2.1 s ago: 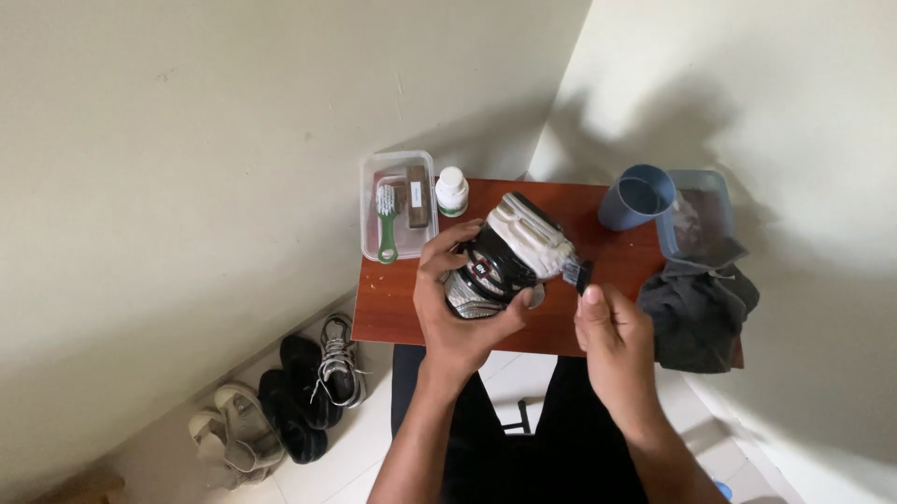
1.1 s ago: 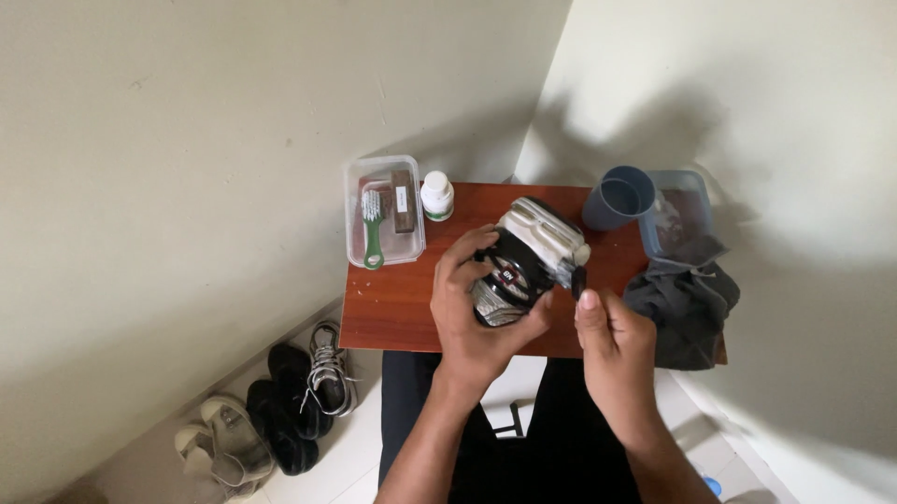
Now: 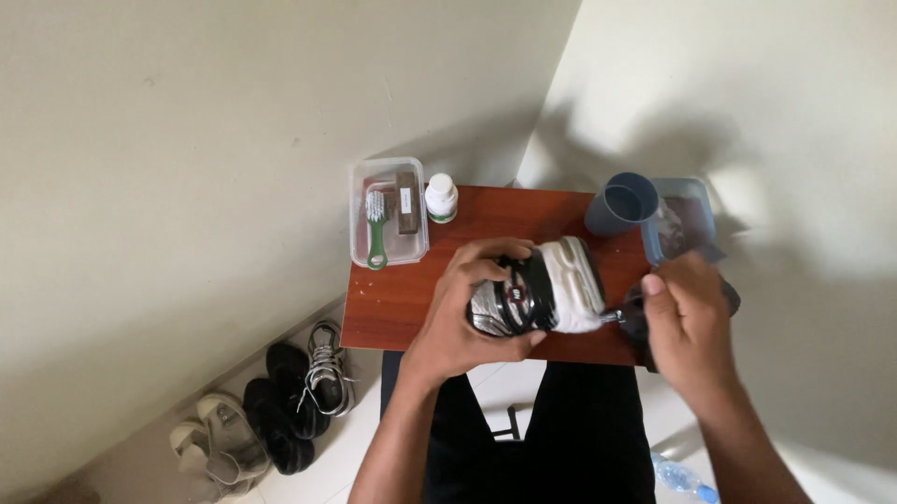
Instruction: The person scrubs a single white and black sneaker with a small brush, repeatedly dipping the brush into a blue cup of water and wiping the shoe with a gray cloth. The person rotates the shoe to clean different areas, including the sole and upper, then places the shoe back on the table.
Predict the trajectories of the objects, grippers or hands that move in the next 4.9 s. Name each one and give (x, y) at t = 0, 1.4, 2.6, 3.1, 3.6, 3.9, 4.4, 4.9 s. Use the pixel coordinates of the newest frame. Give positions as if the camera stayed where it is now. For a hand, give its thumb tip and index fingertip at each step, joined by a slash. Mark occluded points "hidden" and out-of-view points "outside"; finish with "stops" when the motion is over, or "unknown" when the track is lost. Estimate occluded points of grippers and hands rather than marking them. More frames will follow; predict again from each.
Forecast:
white and black sneaker: (538, 290) (552, 333) (543, 327) (549, 327) (547, 329) stops
small black brush: (638, 308) (637, 231) (626, 289) (641, 237) (633, 240) (632, 231) (622, 275) (622, 241)
left hand: (544, 336)/(510, 276) (549, 381)/(534, 317) (548, 373)/(531, 313) (545, 370)/(530, 310) (541, 373)/(529, 311) (544, 376)/(524, 316) stops
right hand: (650, 281)/(657, 310) (609, 245)/(635, 278) (589, 310)/(625, 328) (623, 262)/(642, 292) (615, 254)/(635, 282) (608, 244)/(631, 268) (588, 303)/(626, 315) (594, 250)/(627, 271)

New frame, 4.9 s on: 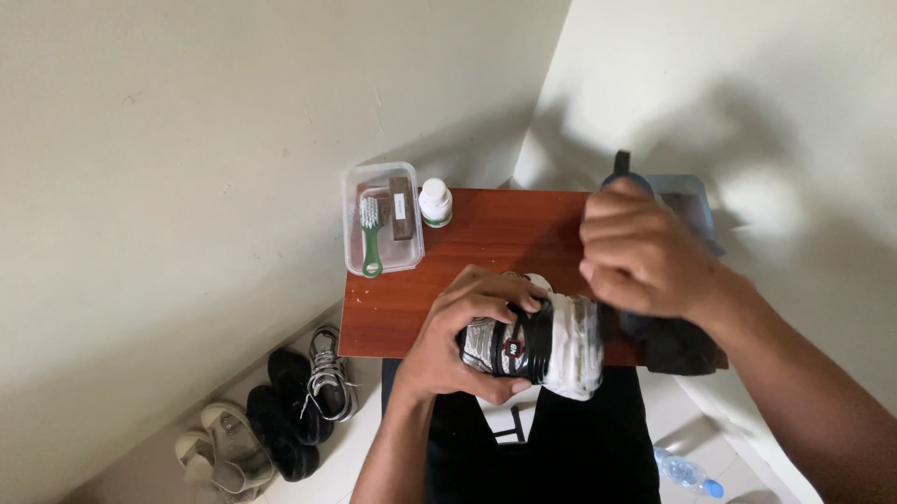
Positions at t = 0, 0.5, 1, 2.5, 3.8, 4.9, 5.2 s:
white and black sneaker: (534, 340) (539, 336) (540, 327) (519, 302) (528, 361) stops
small black brush: (615, 249) (626, 252) (633, 217) (602, 278) (570, 273) (575, 299) (595, 334)
left hand: (534, 387)/(512, 328) (539, 382)/(518, 324) (542, 368)/(521, 307) (540, 342)/(513, 279) (522, 425)/(507, 357) (515, 439)/(500, 374) (519, 443)/(503, 375)
right hand: (587, 260)/(621, 279) (595, 273)/(624, 291) (599, 224)/(631, 250) (547, 329)/(577, 317) (550, 277)/(579, 301) (550, 287)/(590, 302) (556, 354)/(604, 367)

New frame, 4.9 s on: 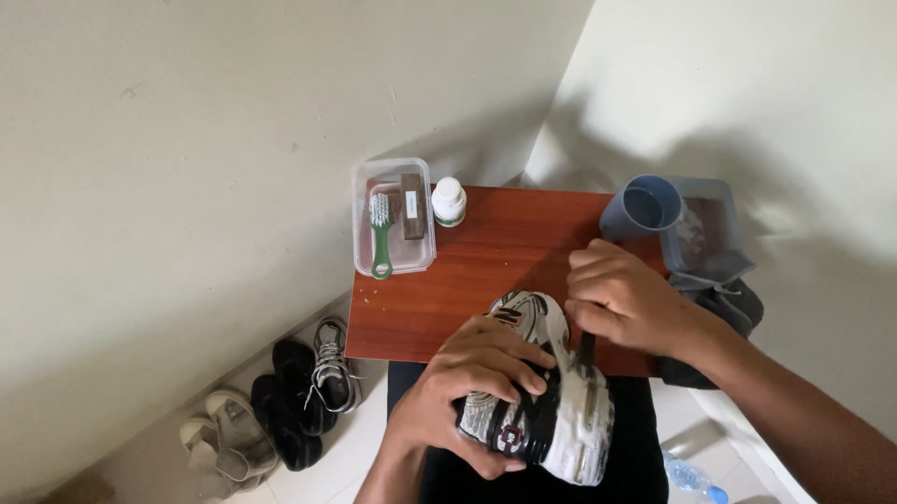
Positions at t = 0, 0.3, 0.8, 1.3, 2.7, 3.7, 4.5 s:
white and black sneaker: (544, 388) (545, 386) (544, 387) (545, 388) (539, 386) (537, 355) (518, 325)
small black brush: (591, 315) (615, 359) (634, 321) (595, 318) (593, 368) (645, 265) (594, 266)
left hand: (528, 470)/(514, 402) (532, 475)/(517, 403) (531, 476)/(513, 406) (529, 480)/(517, 412) (535, 481)/(522, 420) (531, 419)/(508, 357) (534, 367)/(507, 308)
right hand: (565, 301)/(607, 319) (574, 379)/(624, 394) (606, 326)/(644, 353) (569, 303)/(610, 325) (562, 382)/(610, 397) (602, 274)/(649, 301) (542, 305)/(582, 328)

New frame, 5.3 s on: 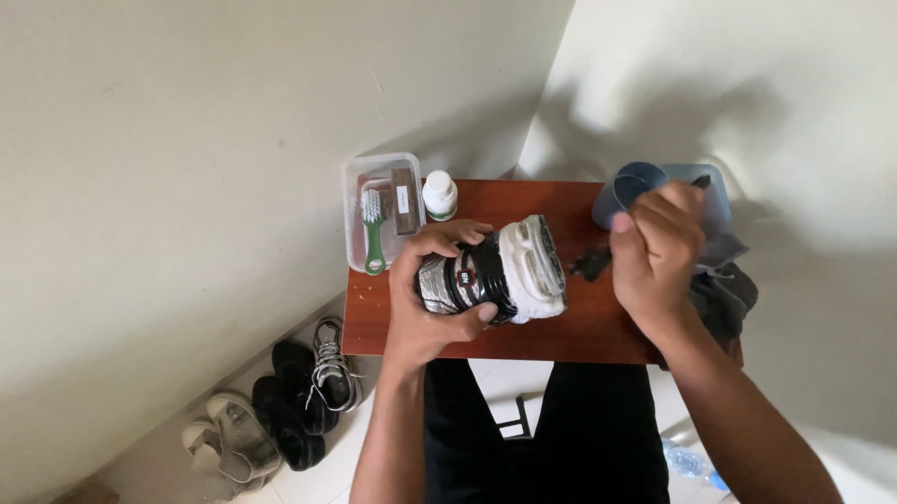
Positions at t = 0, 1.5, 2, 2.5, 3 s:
white and black sneaker: (492, 274) (553, 315) (576, 352) (514, 288) (507, 278)
small black brush: (639, 231) (638, 218) (674, 379) (601, 324) (571, 267)
left hand: (503, 305)/(458, 260) (571, 368)/(523, 327) (589, 449)/(541, 371) (560, 367)/(551, 352) (554, 376)/(550, 351)
right hand: (622, 217)/(636, 256) (630, 182)/(668, 218) (692, 374)/(610, 339) (601, 320)/(600, 339) (568, 269)/(572, 263)

